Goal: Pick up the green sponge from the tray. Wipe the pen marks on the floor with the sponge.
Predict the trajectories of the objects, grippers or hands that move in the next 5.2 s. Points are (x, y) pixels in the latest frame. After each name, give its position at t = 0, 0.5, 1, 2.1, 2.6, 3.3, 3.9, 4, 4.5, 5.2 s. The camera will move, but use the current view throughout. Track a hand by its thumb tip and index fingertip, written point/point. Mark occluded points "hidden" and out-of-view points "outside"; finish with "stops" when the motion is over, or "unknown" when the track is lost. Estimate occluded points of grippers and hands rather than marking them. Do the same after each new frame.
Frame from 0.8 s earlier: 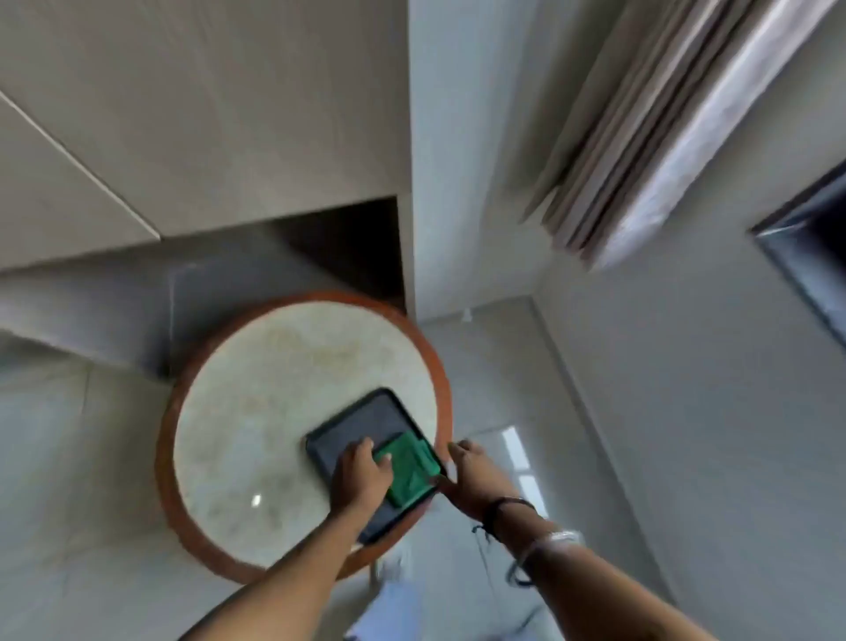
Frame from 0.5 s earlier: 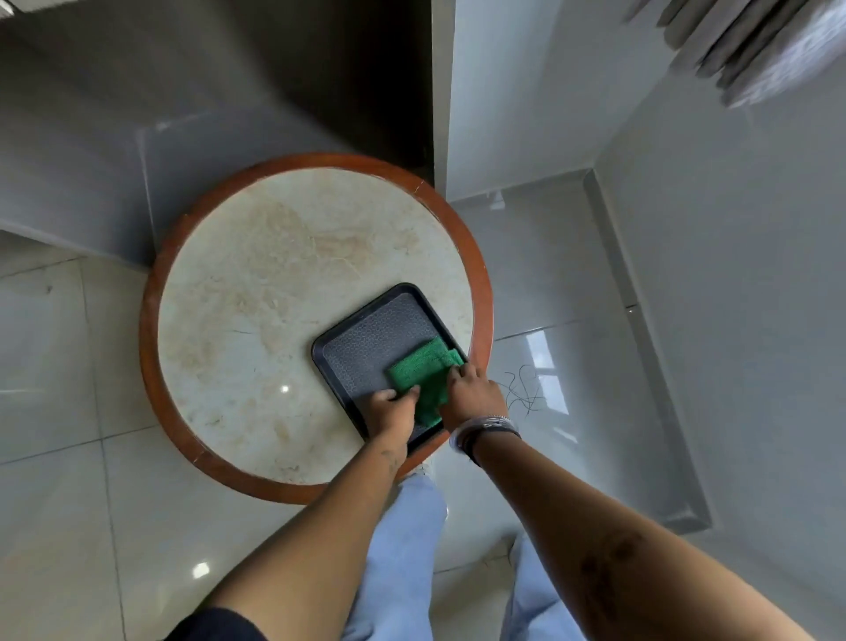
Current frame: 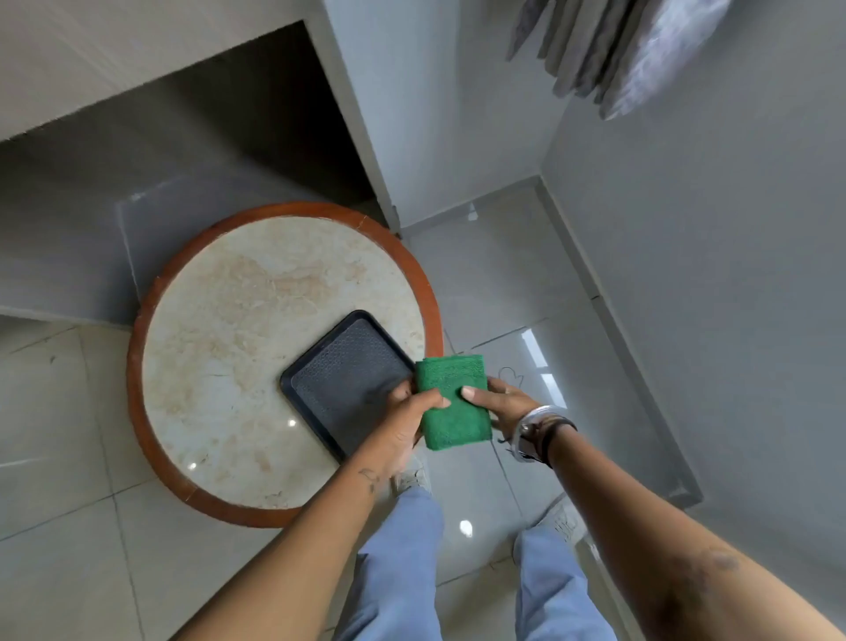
green sponge cloth: (452, 400) (574, 403) (526, 408) (501, 392) (489, 376) (495, 397) (507, 376) (512, 431) (549, 379) (516, 382)
left hand: (449, 404)/(451, 385) (516, 428)/(494, 402) (484, 438)/(464, 386) (479, 436)/(464, 386) (479, 436)/(459, 386) (481, 435)/(459, 386) (482, 436)/(459, 386) (481, 436)/(459, 387) (477, 432)/(459, 388) (479, 399)/(479, 376)
right hand: (455, 392)/(456, 381) (574, 419)/(574, 416) (502, 429)/(520, 409) (493, 425)/(497, 405) (483, 402)/(485, 381) (502, 431)/(498, 408) (494, 409)/(500, 387) (503, 458)/(506, 434) (525, 397)/(540, 384) (515, 400)/(512, 381)

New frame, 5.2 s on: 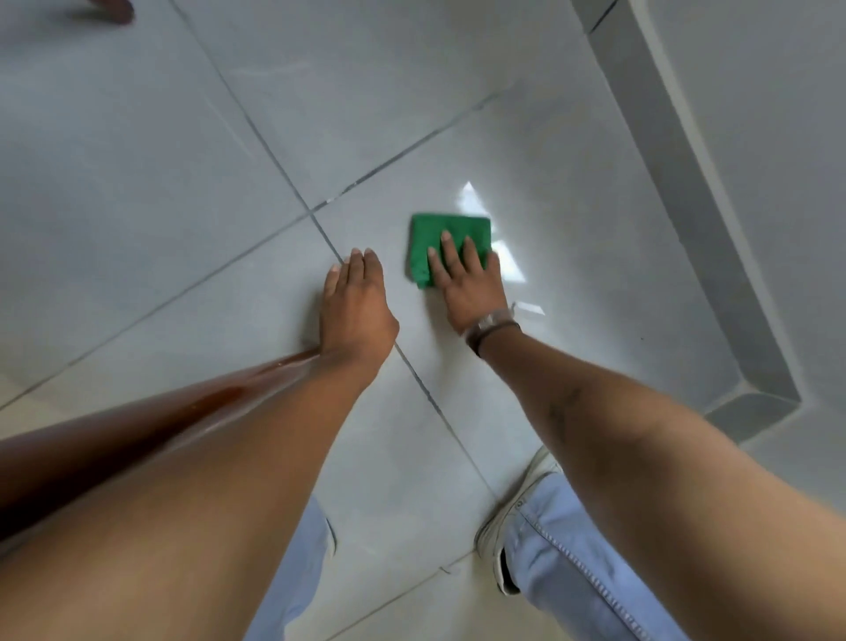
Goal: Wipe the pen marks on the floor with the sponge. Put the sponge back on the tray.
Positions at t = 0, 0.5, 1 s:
green sponge cloth: (449, 248) (437, 344) hidden
left hand: (368, 301)/(361, 247) (357, 357)/(384, 351) unknown
right hand: (451, 286)/(440, 248) (491, 333)/(438, 295) unknown

